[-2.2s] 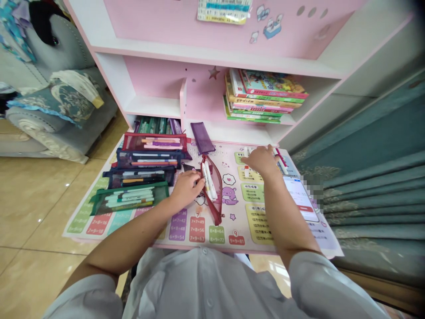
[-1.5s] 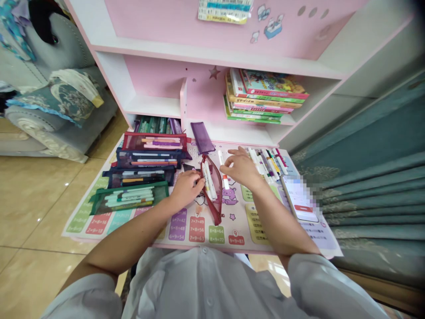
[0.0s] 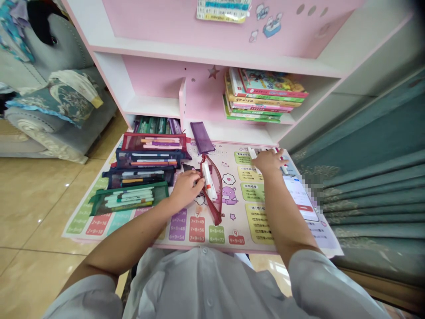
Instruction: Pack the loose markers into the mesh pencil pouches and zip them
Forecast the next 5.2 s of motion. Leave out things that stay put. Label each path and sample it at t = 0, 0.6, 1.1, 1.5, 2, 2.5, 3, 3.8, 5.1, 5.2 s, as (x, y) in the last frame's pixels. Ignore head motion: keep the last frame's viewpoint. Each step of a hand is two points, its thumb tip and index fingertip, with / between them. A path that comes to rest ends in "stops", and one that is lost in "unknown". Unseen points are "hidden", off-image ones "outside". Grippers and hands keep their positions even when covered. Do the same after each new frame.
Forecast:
white marker with orange band: (254, 159) (250, 156) (230, 158) (215, 174) (211, 180) (212, 180) (212, 180) (212, 180) hidden hidden
white marker with pale band: (259, 163) (259, 163) (259, 163) (259, 163) (259, 163) (257, 162) (256, 162) (230, 159) (211, 176) (212, 180)
right hand: (255, 160)/(261, 155) (246, 156)/(254, 153) (229, 162)/(231, 166) (215, 176)/(218, 180) (208, 181)/(213, 183) (246, 157)/(251, 153) (256, 163)/(261, 156) (228, 163)/(230, 166) (206, 179)/(211, 183) (215, 170)/(217, 173)

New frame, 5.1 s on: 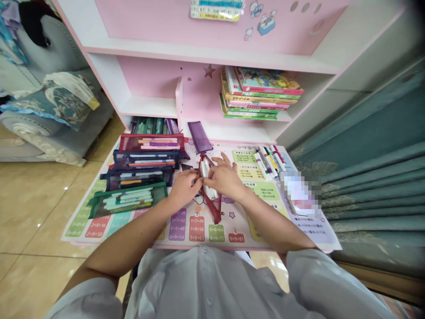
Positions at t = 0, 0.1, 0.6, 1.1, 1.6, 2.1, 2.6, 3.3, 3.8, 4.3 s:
red mesh pencil pouch: (211, 190) (211, 188) (211, 187) (211, 187) (211, 187) (211, 187) (211, 188) (211, 188) (207, 195) (211, 181)
gray marker with purple band: (264, 161) (264, 161) (264, 161) (262, 161) (261, 161) (245, 158) (214, 172) (209, 178) hidden hidden
left hand: (200, 178)/(197, 187) (200, 178)/(197, 187) (201, 178)/(195, 187) (201, 178)/(195, 187) (200, 178)/(195, 187) (200, 178)/(195, 188) (201, 178)/(197, 186) (198, 178)/(201, 182) (202, 180)/(206, 185) (202, 187)/(197, 179)
right hand: (205, 179)/(209, 182) (213, 169)/(215, 172) (261, 153)/(276, 149) (261, 159)/(272, 152) (259, 160)/(268, 154) (244, 157)/(247, 157) (214, 177)/(218, 180) (228, 182)/(214, 182) (220, 184)/(218, 189) (222, 180)/(222, 187)

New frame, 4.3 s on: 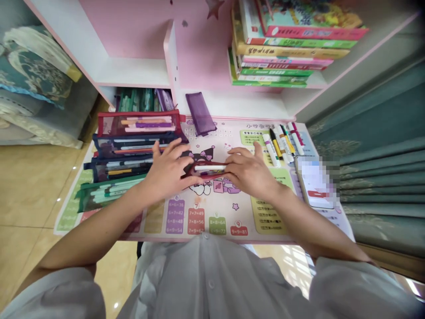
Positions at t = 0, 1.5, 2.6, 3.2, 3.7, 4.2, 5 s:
red mesh pencil pouch: (211, 170) (211, 162) (212, 161) (215, 162) (214, 164) stops
left hand: (201, 177)/(194, 167) (185, 172)/(188, 175) (186, 173)/(187, 177) (186, 172)/(185, 172) (186, 170)/(185, 172) (185, 170)/(183, 172) (182, 170)/(185, 170)
right hand: (224, 169)/(225, 177) (194, 172)/(198, 179) (199, 168)/(201, 176) (201, 167)/(202, 173) (205, 166)/(207, 172) (208, 165)/(210, 172) (212, 162)/(213, 173)

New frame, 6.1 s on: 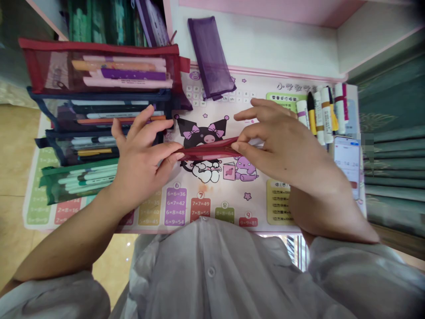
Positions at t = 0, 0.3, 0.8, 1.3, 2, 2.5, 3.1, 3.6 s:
right hand: (237, 142)/(237, 156) (239, 142)/(237, 153) (243, 142)/(241, 154) (251, 139)/(255, 154) (252, 137)/(254, 150) (259, 134)/(264, 150) (266, 132)/(266, 144) (272, 133)/(278, 144)

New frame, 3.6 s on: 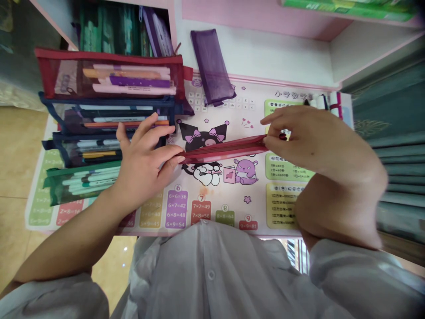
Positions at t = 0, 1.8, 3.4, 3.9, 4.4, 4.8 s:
red mesh pencil pouch: (234, 148) (231, 146) (104, 27) (104, 38) (91, 24) (93, 24)
purple mesh pencil pouch: (212, 67) (212, 67) (212, 67) (212, 67) (212, 67) (206, 59)
right hand: (271, 138)/(277, 148) (287, 125)/(284, 131) outside/(171, 28) (157, 10)/(172, 43) (168, 32)/(187, 27) (196, 92)/(213, 81)

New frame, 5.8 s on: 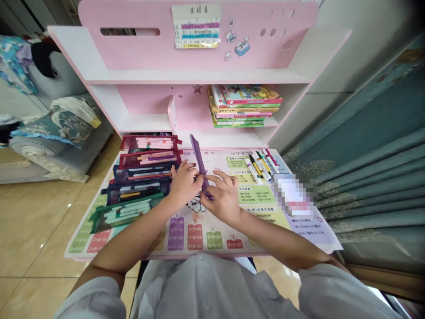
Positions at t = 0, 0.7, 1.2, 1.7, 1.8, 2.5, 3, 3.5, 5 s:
purple mesh pencil pouch: (199, 162) (202, 196) (207, 197) (214, 194) stops
left hand: (200, 175)/(200, 181) (191, 197)/(189, 191) (184, 196)/(182, 197) (186, 198)/(183, 198) (187, 198)/(184, 198) (187, 199)/(186, 199) (187, 198)/(185, 202) stops
right hand: (202, 190)/(206, 195) (208, 193)/(212, 198) (202, 196)/(206, 197) (182, 192)/(184, 197) (183, 192)/(185, 197) (185, 191)/(185, 194) (188, 195)/(189, 197) (190, 195)/(194, 197) (194, 194)/(197, 198)

